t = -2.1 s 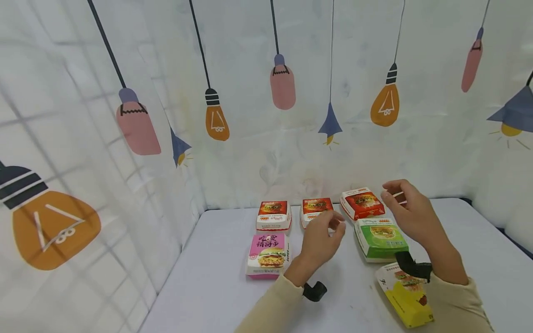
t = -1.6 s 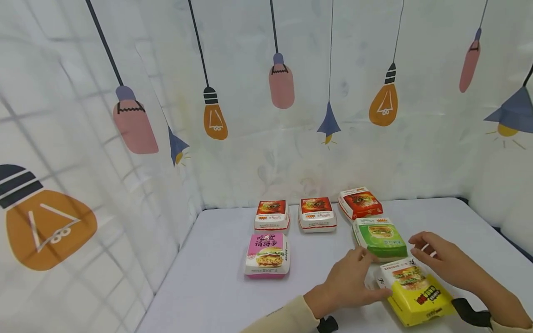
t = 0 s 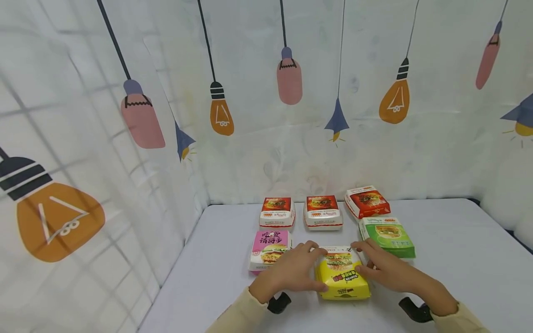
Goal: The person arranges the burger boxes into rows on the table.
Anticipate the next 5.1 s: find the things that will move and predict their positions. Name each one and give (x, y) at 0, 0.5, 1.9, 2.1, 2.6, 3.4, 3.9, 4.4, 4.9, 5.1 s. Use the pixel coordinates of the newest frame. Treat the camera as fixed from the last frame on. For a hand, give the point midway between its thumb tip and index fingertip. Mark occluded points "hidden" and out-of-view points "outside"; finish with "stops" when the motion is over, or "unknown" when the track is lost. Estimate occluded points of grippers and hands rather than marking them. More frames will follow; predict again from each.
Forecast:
yellow burger box: (341, 273) (335, 258) (331, 256) (331, 258) (331, 257) stops
left hand: (323, 275) (316, 259) (306, 251) (308, 251) (317, 257) (311, 256) (307, 251) (307, 248) (311, 250) (314, 253)
right hand: (345, 262) (334, 246) (338, 253) stops

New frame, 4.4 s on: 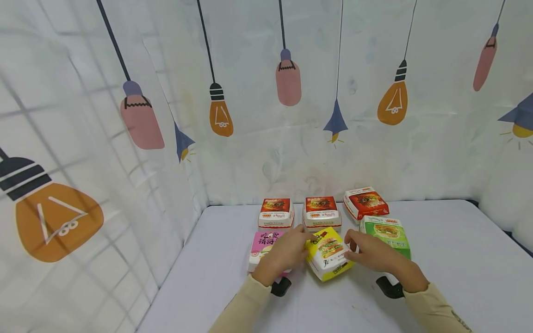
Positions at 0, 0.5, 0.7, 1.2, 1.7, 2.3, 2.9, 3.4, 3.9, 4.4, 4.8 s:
green burger box: (386, 237) (386, 237) (386, 237) (386, 237) (386, 237) (386, 237) (386, 237) (386, 237) (387, 239) (395, 248) (399, 253)
left hand: (306, 249) (310, 250) (312, 254) (313, 254) (313, 254) (312, 253) (326, 239) (358, 236) (380, 253) (381, 257) (382, 258)
right hand: (338, 255) (337, 254) (336, 252) (334, 252) (333, 253) (333, 252) (355, 233) (385, 222) (390, 227) (401, 233) (404, 237)

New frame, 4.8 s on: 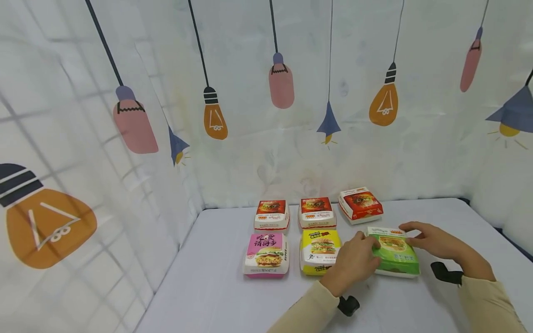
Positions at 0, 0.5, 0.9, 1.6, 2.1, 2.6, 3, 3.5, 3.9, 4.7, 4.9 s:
right hand: (398, 236) (402, 241) (405, 244) (399, 239) (397, 241) (399, 240) (401, 243) (397, 244) stops

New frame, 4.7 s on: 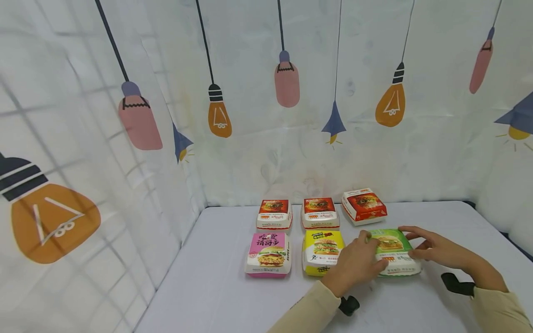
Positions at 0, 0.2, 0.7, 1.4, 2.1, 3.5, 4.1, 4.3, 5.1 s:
left hand: (382, 257) (382, 258) (381, 257) (382, 257) (373, 236) (364, 215) (361, 216) (362, 216) (362, 222)
right hand: (400, 242) (401, 243) (402, 243) (402, 242) (400, 234) (372, 205) (372, 207) (375, 206) (377, 209)

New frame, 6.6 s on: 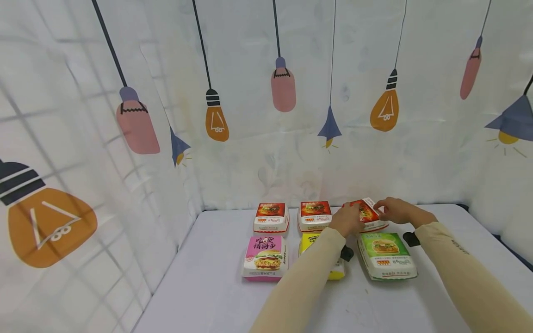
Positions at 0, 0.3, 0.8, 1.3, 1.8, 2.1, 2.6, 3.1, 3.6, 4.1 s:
left hand: (357, 220) (357, 221) (356, 222) (356, 221) (357, 224) (356, 232) (355, 229) (359, 223) (357, 226) (354, 225)

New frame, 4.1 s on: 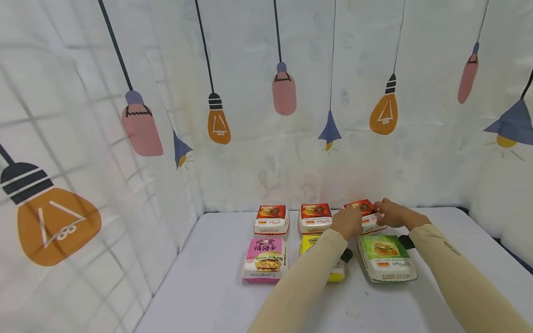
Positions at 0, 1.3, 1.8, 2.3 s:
left hand: (354, 227) (351, 223) (351, 222) (346, 218)

